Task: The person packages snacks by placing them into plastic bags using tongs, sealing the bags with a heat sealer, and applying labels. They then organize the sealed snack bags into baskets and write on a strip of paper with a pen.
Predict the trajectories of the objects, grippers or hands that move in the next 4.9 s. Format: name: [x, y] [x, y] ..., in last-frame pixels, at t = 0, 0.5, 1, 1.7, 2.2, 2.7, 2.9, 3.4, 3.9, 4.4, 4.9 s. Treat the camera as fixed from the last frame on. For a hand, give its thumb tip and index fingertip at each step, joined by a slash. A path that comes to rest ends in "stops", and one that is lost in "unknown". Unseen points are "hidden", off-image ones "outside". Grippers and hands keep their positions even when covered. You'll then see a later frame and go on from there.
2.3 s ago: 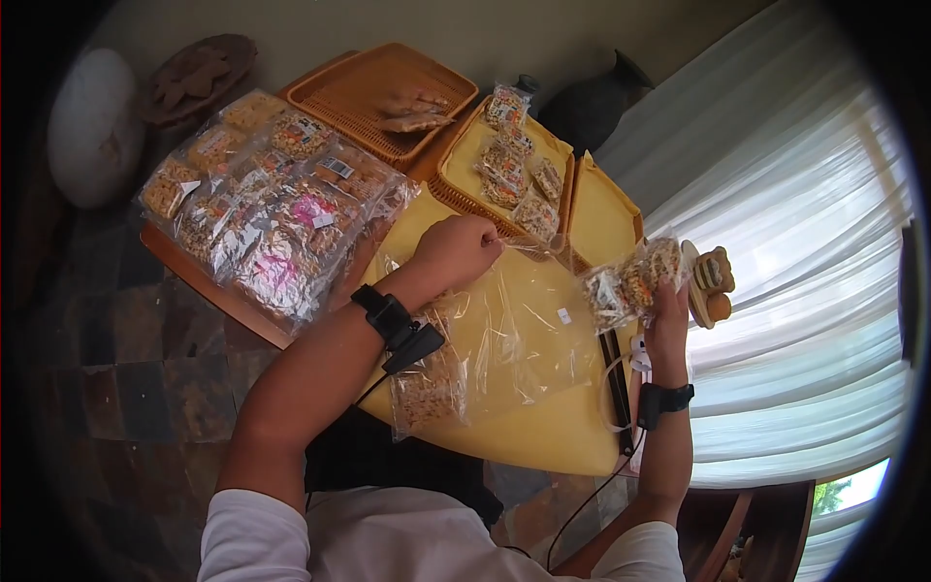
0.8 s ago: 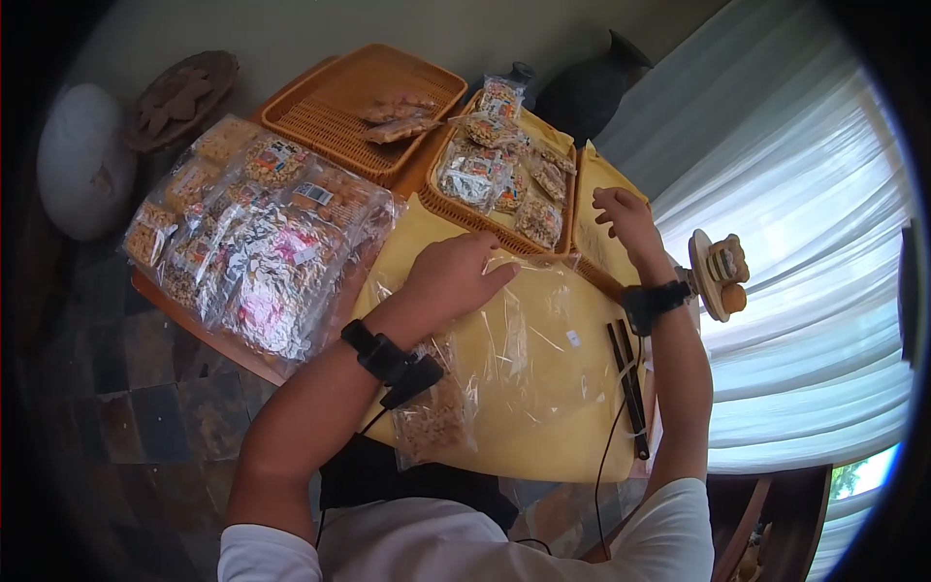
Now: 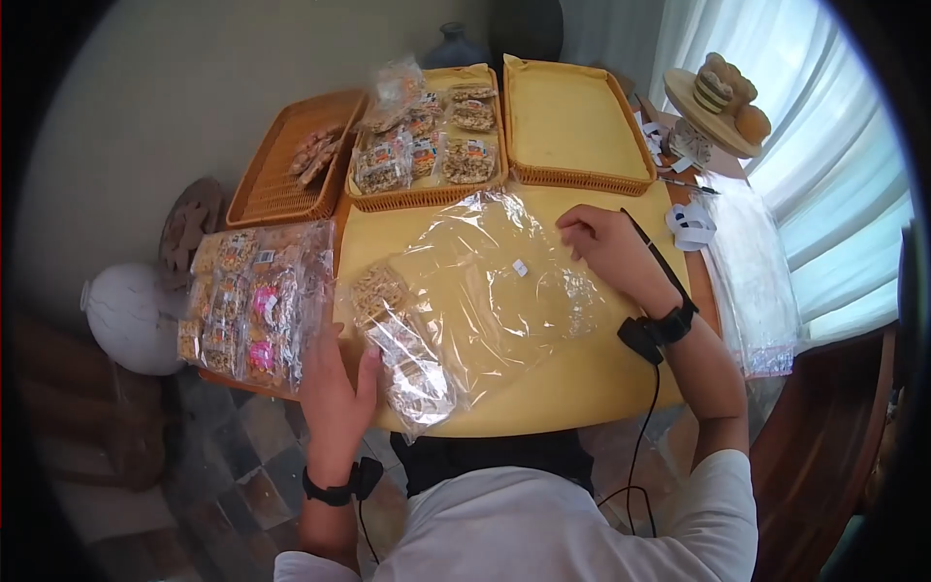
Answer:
clear plastic bag: [468, 303] [475, 309] [472, 297] [527, 83] [561, 138] [570, 121] [570, 87] [522, 22] [488, 236] [478, 319] [474, 320]
bunch of wrapped golden snacks: [400, 346] [400, 346] [419, 319] [464, 75] [504, 133] [517, 107] [572, 117] [583, 130] stops
left hand: [378, 351]/[345, 321] [385, 303]/[375, 300] [390, 278]/[385, 262] [448, 15]/[446, 26] [538, 90]/[514, 97] [555, 39]/[531, 37] [578, 10]/[553, 3] outside [305, 189]/[315, 197] [396, 326]/[354, 270] [432, 357]/[410, 286]
right hand: [567, 234]/[561, 230] [520, 289]/[491, 273] [532, 241]/[517, 233] [545, 229]/[533, 229] [542, 231]/[530, 233] [540, 235]/[528, 239] [540, 236]/[528, 239] [539, 238]/[527, 240] [567, 202]/[547, 208] [553, 214]/[553, 181] [541, 320]/[522, 266]

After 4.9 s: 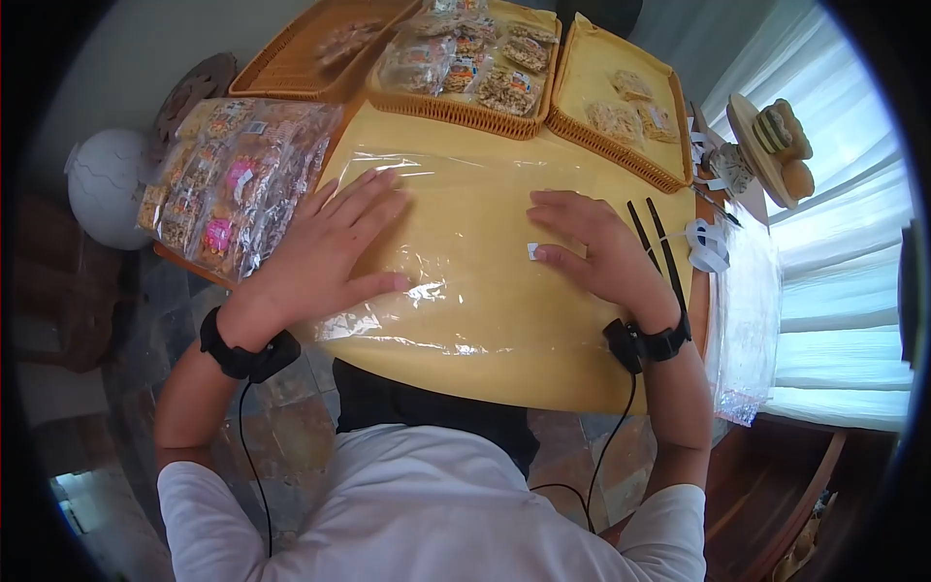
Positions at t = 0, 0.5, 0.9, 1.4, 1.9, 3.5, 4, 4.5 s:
clear plastic bag: [465, 255] [470, 241] [457, 238] [457, 244] hidden [450, 246] stops
small white sticker label: [534, 252] [534, 252] [524, 237] [521, 240] [518, 238] [518, 239] [516, 239] [511, 235]
left hand: [406, 282]/[406, 196] [487, 267]/[527, 180] [477, 271]/[525, 190] [475, 273]/[523, 190] unknown
right hand: [537, 279]/[534, 215] [556, 254]/[550, 227] [531, 241]/[530, 231] stops

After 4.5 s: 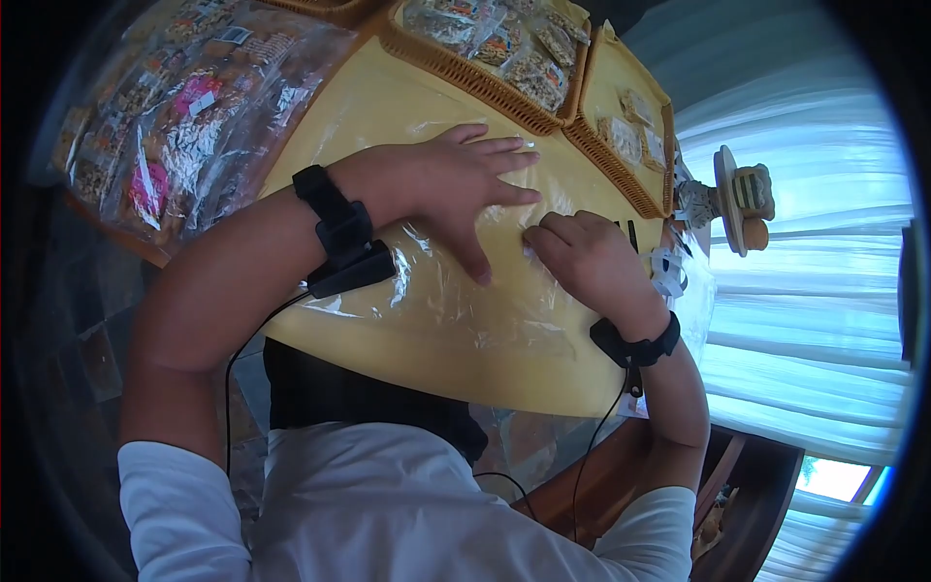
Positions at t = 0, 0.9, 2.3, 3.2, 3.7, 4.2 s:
clear plastic bag: [451, 237] [450, 243] hidden [451, 246] [466, 234] [479, 227]
small white sticker label: [527, 243] [528, 250] [531, 250] [534, 253] [574, 258] [685, 222]
right hand: [545, 253]/[542, 239] [540, 257]/[539, 249] [551, 263]/[545, 254] [558, 269]/[551, 259] [586, 262]/[589, 253] [692, 227]/[696, 226]

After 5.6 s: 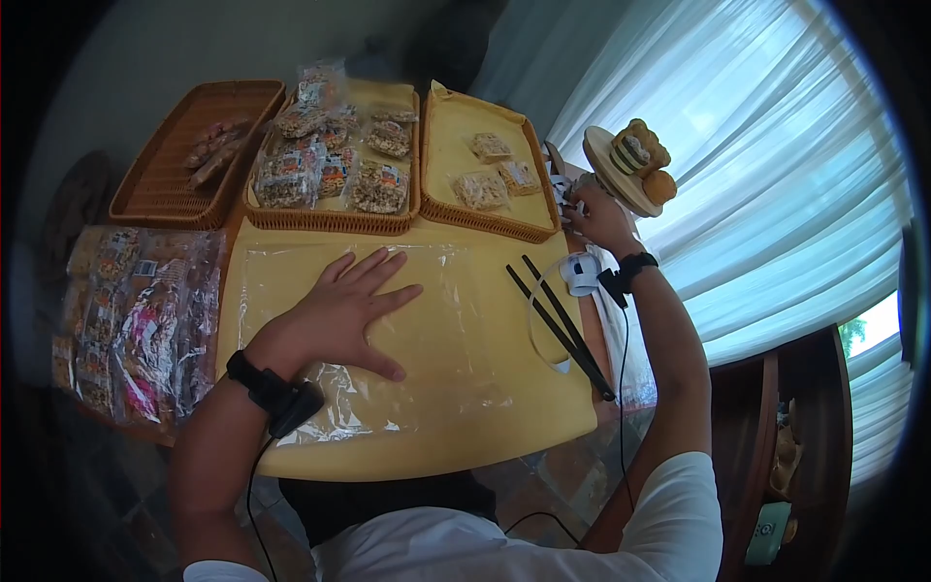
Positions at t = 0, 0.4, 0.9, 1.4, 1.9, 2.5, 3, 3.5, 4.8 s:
clear plastic bag: hidden hidden hidden hidden [369, 347] [402, 389] [650, 306] [634, 316] [641, 313]
right hand: [573, 215]/[575, 205] [573, 224]/[571, 216] [569, 223]/[569, 218] [567, 219]/[569, 210] [577, 213]/[576, 203] [462, 320]/[478, 310] [701, 328]/[697, 331] [677, 331]/[680, 334] [488, 335]/[494, 316]

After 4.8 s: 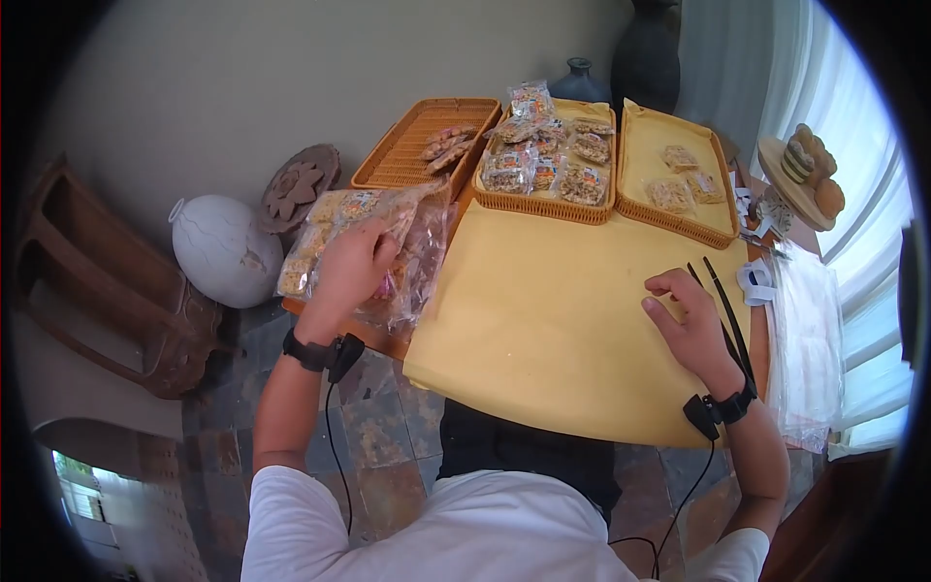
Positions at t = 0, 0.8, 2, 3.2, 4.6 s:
clear plastic bag: [364, 255] [553, 310] [571, 304] [566, 304] [579, 305]
pink-labelled snack packets: [387, 269] [626, 291] [616, 292] [691, 237] [413, 159]
pair of wrapped seed snacks: hidden [557, 300] [571, 274] stops
left hand: [392, 243]/[384, 242] [575, 259]/[558, 237] [538, 268]/[530, 228] [535, 271]/[529, 230] [531, 261]/[526, 226]
right hand: [648, 304]/[655, 289] [684, 277]/[665, 280] [637, 325]/[611, 260] [710, 250]/[701, 202] [658, 289]/[656, 290]

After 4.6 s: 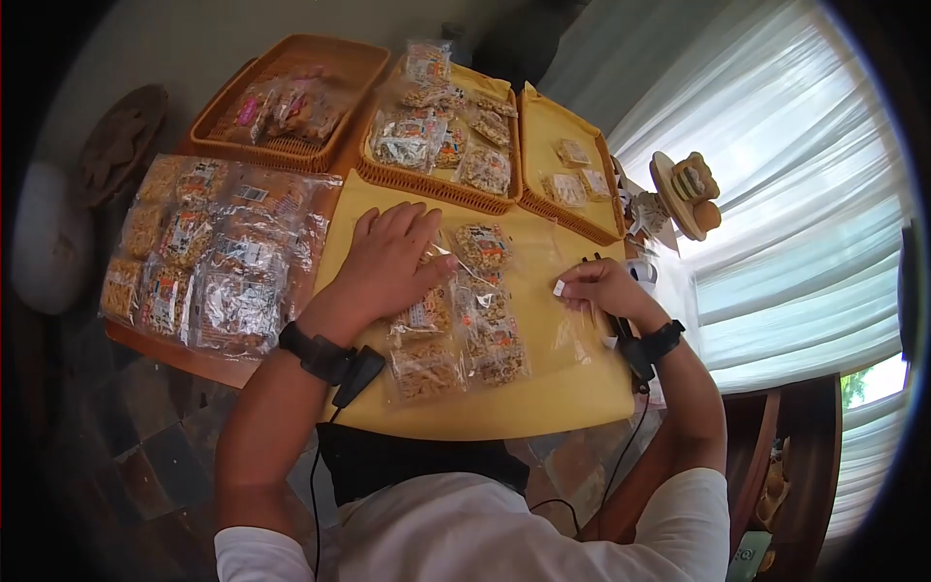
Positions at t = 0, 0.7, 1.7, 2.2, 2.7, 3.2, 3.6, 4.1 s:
pair of wrapped seed snacks: [482, 274] [480, 272] [481, 122] stops
single wrapped seed snack: [496, 356] [496, 356] [496, 356] [496, 356] [513, 339] [579, 177] [474, 152] [482, 160]
right hand: [566, 288]/[560, 288] [500, 243]/[487, 257] [511, 106]/[504, 118] [568, 300]/[563, 302] [531, 348]/[534, 318] [592, 178]/[592, 183] [468, 135]/[487, 128] [587, 276]/[587, 279]

